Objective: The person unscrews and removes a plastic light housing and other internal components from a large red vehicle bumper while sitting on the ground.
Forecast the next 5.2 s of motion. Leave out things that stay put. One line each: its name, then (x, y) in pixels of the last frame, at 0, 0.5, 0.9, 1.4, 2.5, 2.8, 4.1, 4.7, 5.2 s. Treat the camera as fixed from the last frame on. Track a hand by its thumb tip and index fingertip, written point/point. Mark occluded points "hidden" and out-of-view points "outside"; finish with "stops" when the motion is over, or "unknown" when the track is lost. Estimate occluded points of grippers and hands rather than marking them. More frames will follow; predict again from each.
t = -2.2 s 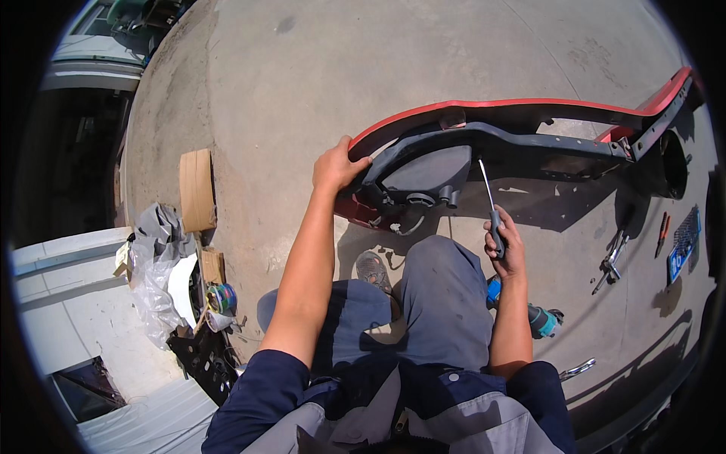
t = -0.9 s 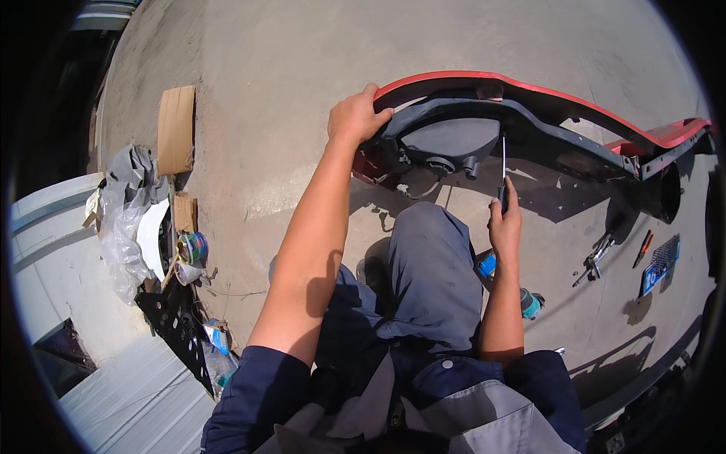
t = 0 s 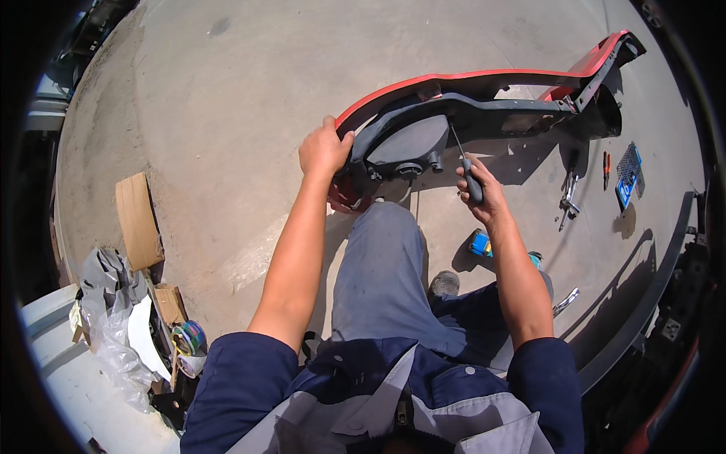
right hand: (471, 167)/(466, 154) (468, 173)/(470, 156) (460, 180)/(453, 173) (455, 173)/(450, 160) (462, 172)/(458, 158) (464, 185)/(459, 176) (473, 178)/(469, 177) (479, 184)/(467, 184) (470, 189)/(477, 177)

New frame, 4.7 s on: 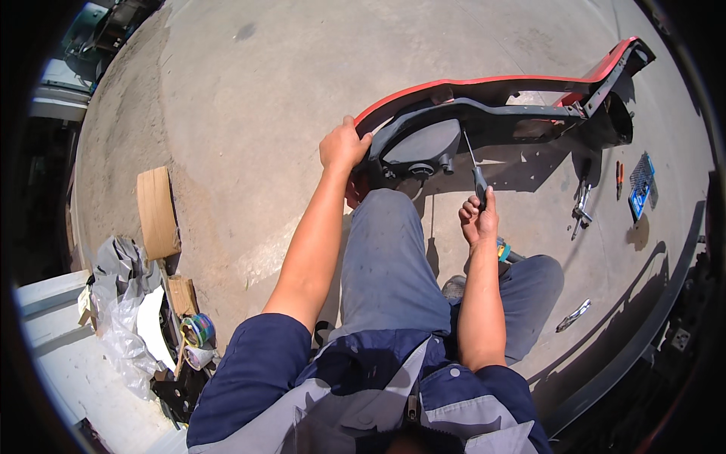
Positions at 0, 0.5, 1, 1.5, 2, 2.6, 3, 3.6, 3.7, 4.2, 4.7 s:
red vehicle bumper: (505, 108) (505, 109) (499, 109) (503, 109) (503, 109) (502, 108) (501, 108) (497, 108) (486, 106) stops
dark-handled screwdriver: (475, 168) (476, 167) (471, 166) (474, 169) (473, 168) (476, 174) (465, 193) (423, 229) stops
right hand: (490, 187)/(478, 187) (481, 191)/(488, 180) (489, 193)/(483, 189) (485, 191)/(479, 192) (481, 189)/(482, 187) (483, 193)/(482, 191) (465, 213)/(470, 205) (465, 176)/(462, 179) (466, 149)/(461, 154) (462, 134)/(466, 141) (461, 151)/(462, 156)

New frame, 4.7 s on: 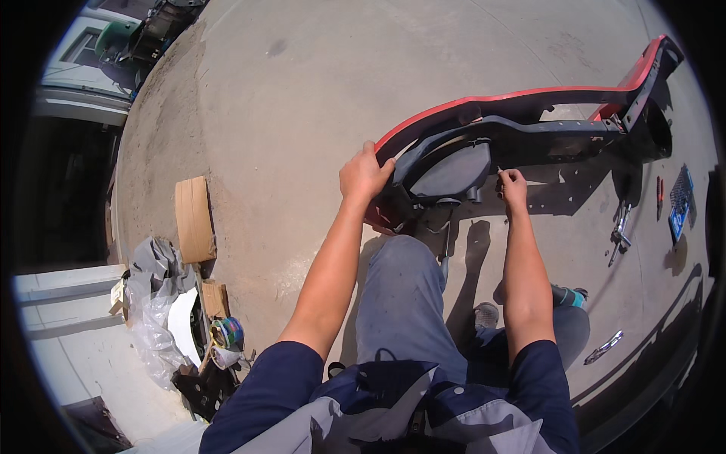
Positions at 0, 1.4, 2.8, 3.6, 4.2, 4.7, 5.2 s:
red vehicle bumper: (528, 124) (516, 125) (521, 127) (514, 123) (511, 121) (524, 127) (538, 130)
black plastic light housing: (451, 174) (451, 174) (571, 225) (607, 319) (591, 315) (602, 315) (602, 315)
small screw: (499, 169) (549, 208) hidden hidden hidden hidden hidden
left hand: (391, 161)/(370, 153) (380, 155)/(360, 144) (393, 152)/(372, 147) (372, 150)/(355, 143) (368, 148)/(354, 143) (374, 152)/(366, 142) (380, 151)/(372, 142)
right hand: (498, 172)/(499, 177) (550, 209)/(546, 212) (581, 272)/(588, 244) (605, 330)/(592, 331) (582, 332)/(570, 330) (600, 316)/(596, 315) (577, 243)/(587, 227)

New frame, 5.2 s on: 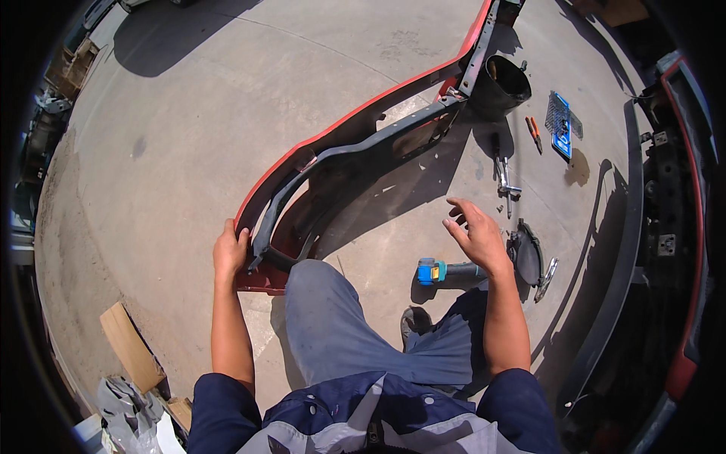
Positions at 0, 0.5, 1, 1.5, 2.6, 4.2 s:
red vehicle bumper: (374, 140) (353, 148) (346, 150) (347, 147) (354, 137) (357, 136)
dark-handled screwdriver: (340, 266) (348, 282) (351, 288) (390, 234) (387, 229) (393, 219)
left hand: (244, 230)/(235, 224) (247, 227)/(238, 224) (247, 228)/(237, 226) (239, 227)/(231, 223) (227, 228)/(220, 222) (232, 230)/(221, 225)
right hand: (447, 224)/(452, 204) (347, 299)/(348, 296) (352, 304)/(354, 296) (407, 253)/(401, 243) (396, 251)/(397, 238) (398, 241)/(399, 230)

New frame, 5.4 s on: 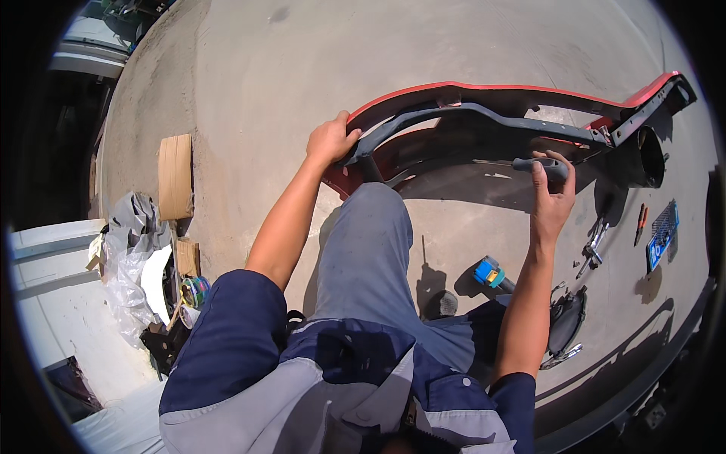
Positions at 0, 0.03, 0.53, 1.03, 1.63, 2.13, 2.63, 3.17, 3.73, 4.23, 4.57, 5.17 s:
red vehicle bumper: (505, 121) (504, 120) (481, 115) (466, 114) (456, 110) (451, 107) (454, 104) (460, 104) (453, 107) stops
dark-handled screwdriver: (516, 163) (513, 155) (469, 71) (446, 68) (454, 68) (454, 66) (444, 61) stops
left hand: (357, 134)/(344, 125) (358, 133)/(345, 125) (366, 136)/(351, 131) (366, 145)/(351, 133) (360, 134)/(351, 132) stops
right hand: (534, 166)/(543, 155) (536, 149)/(544, 138) (494, 22)/(482, 35) (451, 12)/(446, 27) (448, 6)/(455, 20) (442, 8)/(443, 21) (440, 7)/(445, 32) outside/(449, 20) outside/(452, 29) outside/(455, 29) outside/(447, 26) unknown

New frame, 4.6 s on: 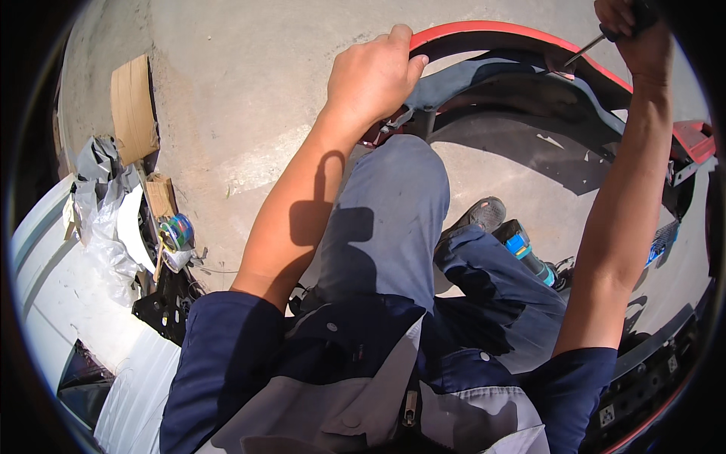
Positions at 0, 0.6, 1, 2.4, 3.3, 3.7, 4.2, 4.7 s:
red vehicle bumper: (576, 85) (573, 85) (580, 85) (597, 105) (594, 101) (590, 100) (589, 101) (606, 113)
dark-handled screwdriver: (602, 36) (603, 35) (604, 34) (617, 47) (610, 50) (610, 50) (586, 69) (588, 17)
left hand: (424, 60)/(401, 44) (426, 59)/(402, 50) (429, 55)/(403, 41) (434, 65)/(405, 56) (435, 69)/(403, 58) (436, 66)/(404, 49) (432, 61)/(400, 51) (419, 63)/(391, 45)

